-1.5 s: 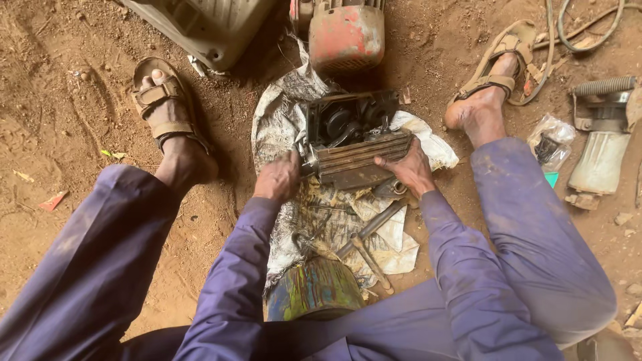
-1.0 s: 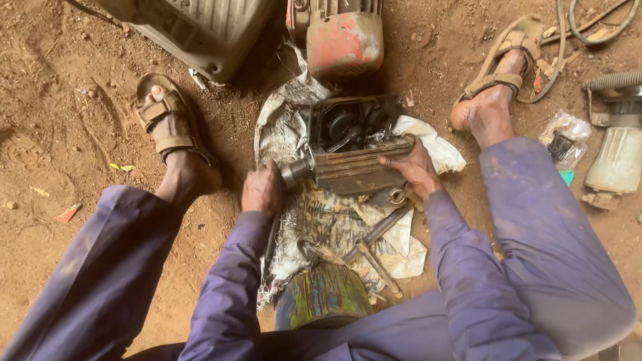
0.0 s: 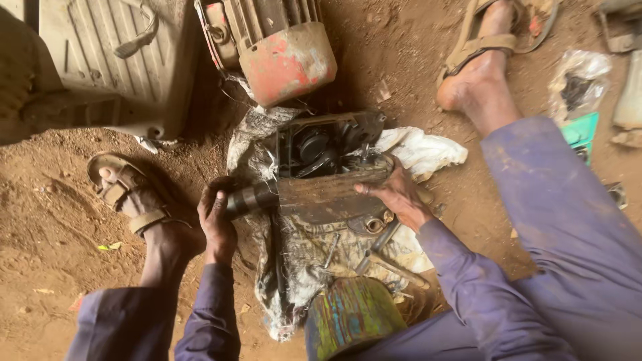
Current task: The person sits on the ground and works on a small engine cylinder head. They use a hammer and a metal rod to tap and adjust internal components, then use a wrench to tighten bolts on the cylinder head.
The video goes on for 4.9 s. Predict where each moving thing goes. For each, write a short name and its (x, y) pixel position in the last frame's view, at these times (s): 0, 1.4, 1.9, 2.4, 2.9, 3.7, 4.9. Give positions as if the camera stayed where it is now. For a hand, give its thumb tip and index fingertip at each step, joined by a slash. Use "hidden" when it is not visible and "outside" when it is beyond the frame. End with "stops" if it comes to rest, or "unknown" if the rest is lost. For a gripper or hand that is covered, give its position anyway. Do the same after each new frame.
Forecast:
finned metal engine housing: (329, 172) (339, 159) (342, 157) (352, 170) stops
left hand: (221, 193)/(228, 183) (293, 235)/(275, 224) (282, 236)/(267, 228) (218, 302)/(195, 251) (248, 204)/(232, 167) (309, 252)/(309, 257) (313, 209)/(319, 205)
right hand: (354, 193)/(376, 161) (365, 159)/(399, 117) (456, 182)/(478, 130) outside (455, 99)/(461, 96) (378, 252)/(378, 246) (453, 214)/(461, 185)

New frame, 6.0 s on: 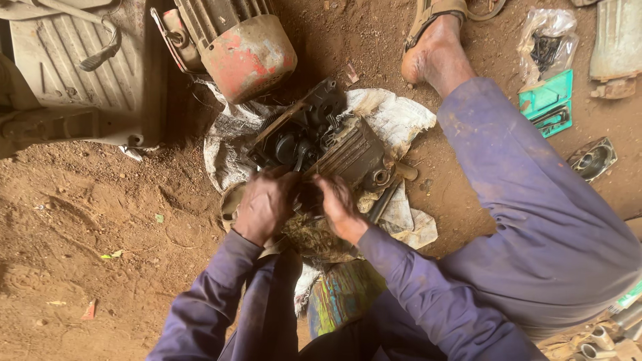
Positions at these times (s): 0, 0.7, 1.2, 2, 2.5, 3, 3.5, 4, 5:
finned metal engine housing: (329, 145) (316, 164) (312, 161) (307, 160) (305, 160) (314, 158) (311, 159) stops
small L-shaped hex key: hidden hidden hidden hidden (322, 153) (329, 142) (326, 143) (329, 126) hidden
left hand: (287, 185)/(296, 181) (327, 136)/(321, 146) (341, 137)/(336, 138) (332, 134)/(329, 136) (303, 158)/(304, 163) (311, 154)/(310, 154) (307, 147)/(305, 148) (274, 152)/(265, 136) (273, 221)/(248, 209)
right hand: (319, 177)/(316, 190) (324, 168)/(331, 165) (330, 162)/(335, 152) (338, 163)/(339, 166) (329, 162)/(328, 165) (341, 160)/(337, 164) (339, 153)/(335, 150) (332, 157)/(335, 139) (324, 152)/(358, 99)

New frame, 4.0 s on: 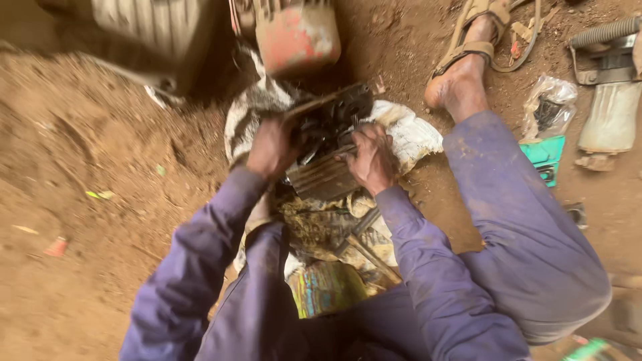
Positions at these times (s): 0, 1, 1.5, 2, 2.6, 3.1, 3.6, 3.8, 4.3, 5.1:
finned metal engine housing: (329, 145) (328, 147) (328, 154) (326, 152) (325, 149) (317, 140) (312, 137) (314, 141) (318, 149) (323, 152)
small L-shaped hex key: (353, 126) hidden hidden hidden hidden (352, 110) (343, 115) (339, 128) (325, 146) hidden
left hand: (306, 131)/(301, 115) (276, 201)/(255, 185) (263, 189)/(251, 183) (272, 204)/(253, 195) (282, 223)/(258, 208) (136, 250)/(128, 244) (175, 133)/(189, 129) (266, 140)/(271, 139) (284, 147)/(275, 153) (324, 135)/(314, 141)
right hand: (348, 156)/(355, 140) (345, 147)/(385, 109) (347, 154)/(385, 120) (347, 151)/(378, 116) (342, 148)/(373, 106) (355, 113)/(384, 95) (343, 125)/(345, 117) (333, 140)/(341, 129) (322, 159)/(331, 158) (339, 154)/(338, 157)

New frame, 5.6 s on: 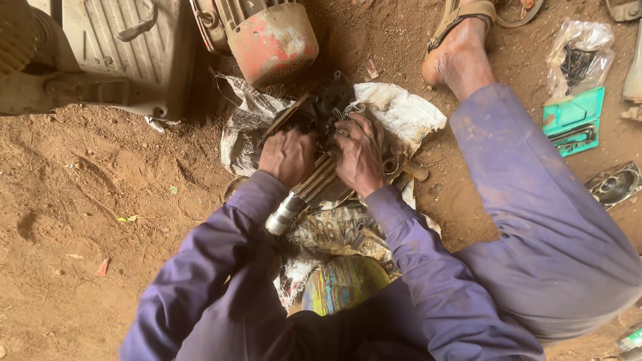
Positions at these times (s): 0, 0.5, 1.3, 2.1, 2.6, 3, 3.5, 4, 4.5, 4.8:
finned metal engine housing: (319, 148) (320, 147) (332, 148) (342, 147) (341, 145) (336, 144) (321, 158) stops
dark metal pipe: (388, 203) (388, 203) (388, 203) (388, 203) (388, 203) (384, 214) (366, 160) (176, 11) (217, 80) (195, 69)
left hand: (304, 141)/(300, 150) (295, 145)/(295, 141) (252, 202)/(245, 184) (288, 141)/(290, 119) (276, 128)/(282, 114) (283, 121)/(295, 119) (290, 125)/(293, 106) (195, 72)/(187, 27) (174, 51)/(152, 69) (163, 51)/(155, 27)
right hand: (338, 151)/(336, 148) (325, 155)/(327, 145) (306, 132)/(309, 132) (314, 145)/(319, 132) (457, 88)/(458, 83) (455, 118)/(462, 113) (391, 108)/(409, 91) (196, 91)/(187, 86) (273, 106)/(261, 83) (247, 115)/(237, 84)

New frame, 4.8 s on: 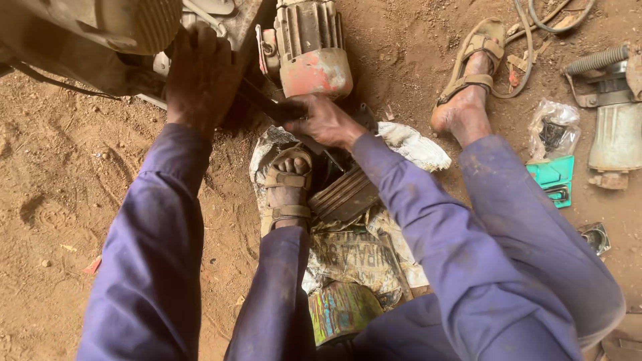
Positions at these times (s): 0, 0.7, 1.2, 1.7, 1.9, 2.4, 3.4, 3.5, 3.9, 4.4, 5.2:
dark metal pipe: (246, 88) (247, 73) (265, 101) (274, 157) (275, 167) (280, 191) (283, 183) (285, 184) (280, 181) (272, 196) (281, 185)
small L-shaped hex key: (331, 158) (332, 157) hidden hidden hidden (332, 163) hidden hidden hidden hidden (339, 170)
left hand: (223, 69)/(223, 50) (225, 60)/(228, 36) (249, 87)/(245, 70) (236, 144)/(224, 150) (243, 168)/(223, 172) (246, 206)/(235, 209) (247, 194)/(242, 188) (249, 191)/(245, 180) (240, 198)/(237, 185) (230, 231)/(239, 217) (244, 210)/(234, 203)
right hand: (284, 132)/(279, 106) (279, 123)/(271, 100) (300, 143)/(297, 120) (327, 172)/(334, 145) (326, 172)/(334, 146) (330, 170)/(329, 146) (522, 241)/(540, 198) (616, 264)/(641, 225) (519, 232)/(512, 209) (435, 194)/(432, 183) (393, 158)/(404, 156)

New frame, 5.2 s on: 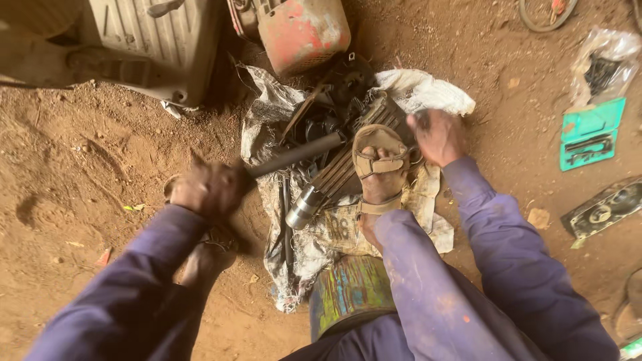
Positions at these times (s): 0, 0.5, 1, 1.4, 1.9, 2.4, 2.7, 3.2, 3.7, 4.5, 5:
dark metal pipe: (279, 162) (322, 199) (329, 199) (289, 205) (239, 185) (257, 184) (261, 182) (263, 179) (257, 175) (273, 149) (257, 188)
small L-shaped hex key: (343, 137) (351, 139) (351, 139) (348, 138) (343, 136) (336, 134) (360, 125) (332, 130) (332, 134) (332, 140) (332, 140)
left hand: (243, 192)/(232, 185) (314, 229)/(306, 213) (325, 227)/(313, 222) (259, 228)/(258, 224) (222, 226)/(217, 219) (235, 219)/(230, 216) (240, 214)/(234, 217) (243, 211)/(238, 213) (244, 206)/(235, 207) (258, 187)/(249, 193) (216, 209)/(209, 204)
right hand: (405, 118)/(418, 113) (413, 121)/(423, 118) (412, 121)/(420, 122) (356, 167)/(359, 149) (334, 157)/(335, 153) (342, 109)/(350, 107) (368, 110)/(380, 102) (338, 118)/(350, 118) (324, 142)/(329, 143) (340, 177)/(335, 161) (351, 176)/(343, 152)

